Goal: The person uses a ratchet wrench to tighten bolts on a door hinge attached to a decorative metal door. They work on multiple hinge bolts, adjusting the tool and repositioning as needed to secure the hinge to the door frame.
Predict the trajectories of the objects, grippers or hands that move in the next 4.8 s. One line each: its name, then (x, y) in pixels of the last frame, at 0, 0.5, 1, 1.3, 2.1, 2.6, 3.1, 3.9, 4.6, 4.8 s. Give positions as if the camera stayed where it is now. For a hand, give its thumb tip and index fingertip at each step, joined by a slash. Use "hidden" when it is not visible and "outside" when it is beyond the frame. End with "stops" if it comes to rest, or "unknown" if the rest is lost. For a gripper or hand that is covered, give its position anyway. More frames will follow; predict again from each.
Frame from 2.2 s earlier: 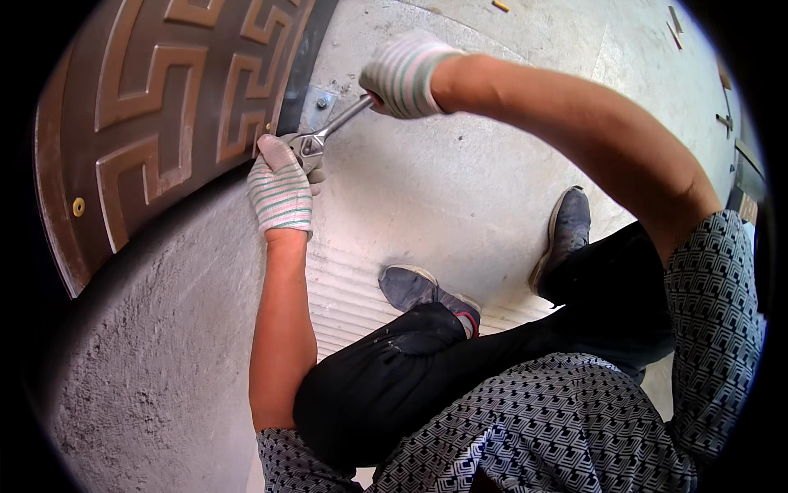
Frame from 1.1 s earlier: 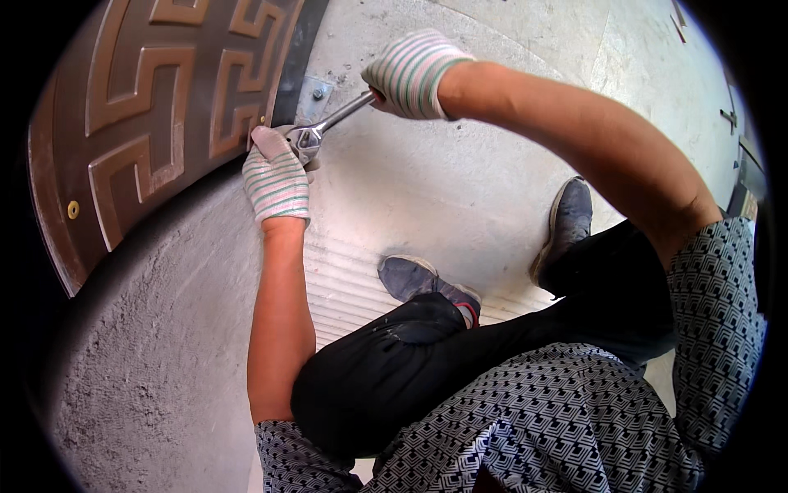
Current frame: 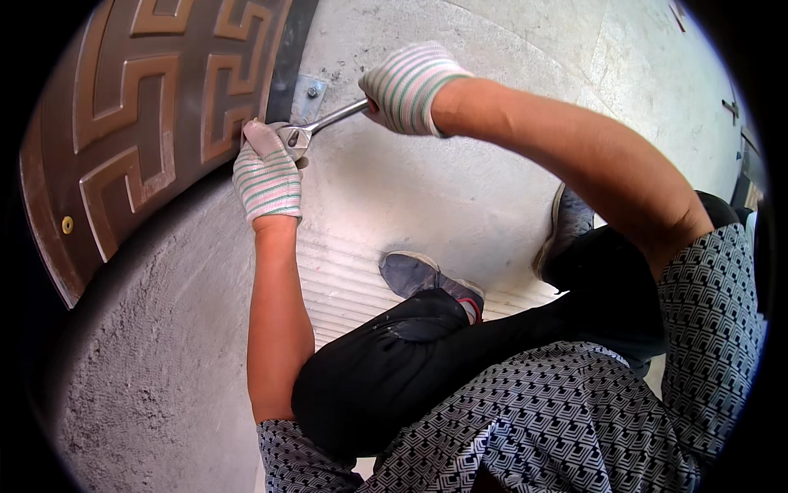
ratchet wrench with red and black handle: (357, 107) (356, 170) (353, 88) (321, 206) (358, 119) (361, 167) (352, 93) (332, 186) (317, 51) (359, 103)
right hand: (372, 107)/(391, 104) (362, 190)/(383, 190) (370, 81)/(383, 76) (311, 223)/(332, 231) (376, 125)/(400, 126) (361, 188)/(383, 191) (371, 91)/(388, 86) (287, 173)/(298, 159) (296, 133)/(300, 69) (295, 135)/(336, 101)

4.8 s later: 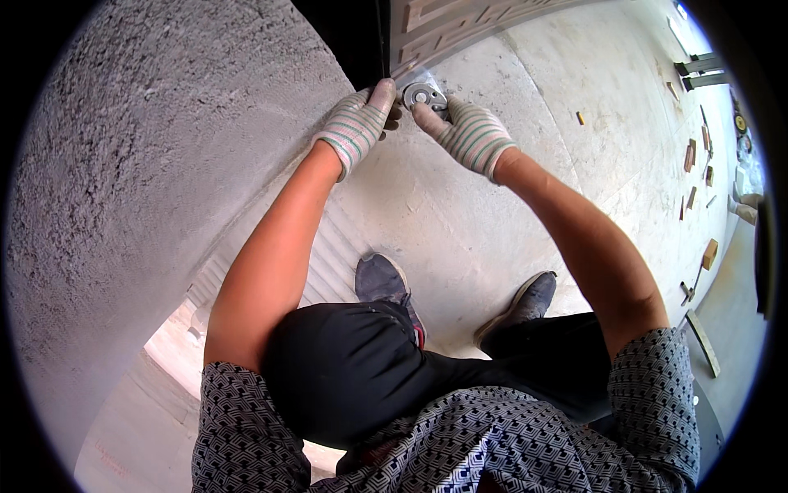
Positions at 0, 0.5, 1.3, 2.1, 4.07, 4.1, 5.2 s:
ratchet wrench with red and black handle: (464, 129) (470, 123) (406, 163) (475, 118) (455, 140) (454, 143) (469, 128)
right hand: (412, 110)/(441, 117) (418, 93)/(439, 110) (436, 94)/(397, 131) (413, 89)/(443, 107) (421, 88)/(432, 115) (421, 88)/(432, 115) (417, 89)/(439, 115)

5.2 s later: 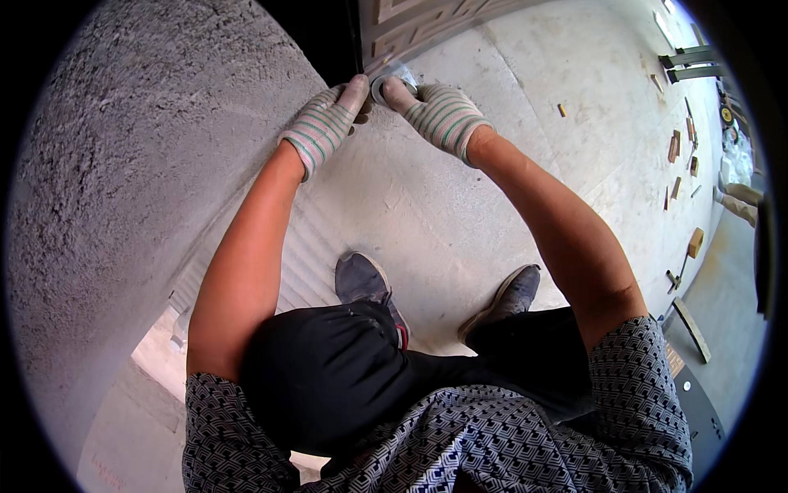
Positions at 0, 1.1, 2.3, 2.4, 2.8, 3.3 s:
ratchet wrench with red and black handle: (437, 121) (428, 126) (458, 83) (450, 67) (449, 108) (419, 142)
right hand: (383, 84)/(406, 109) (381, 81)/(408, 104) (391, 93)/(418, 88) (388, 98)/(409, 78) (381, 88)/(416, 99) (393, 81)/(399, 110)

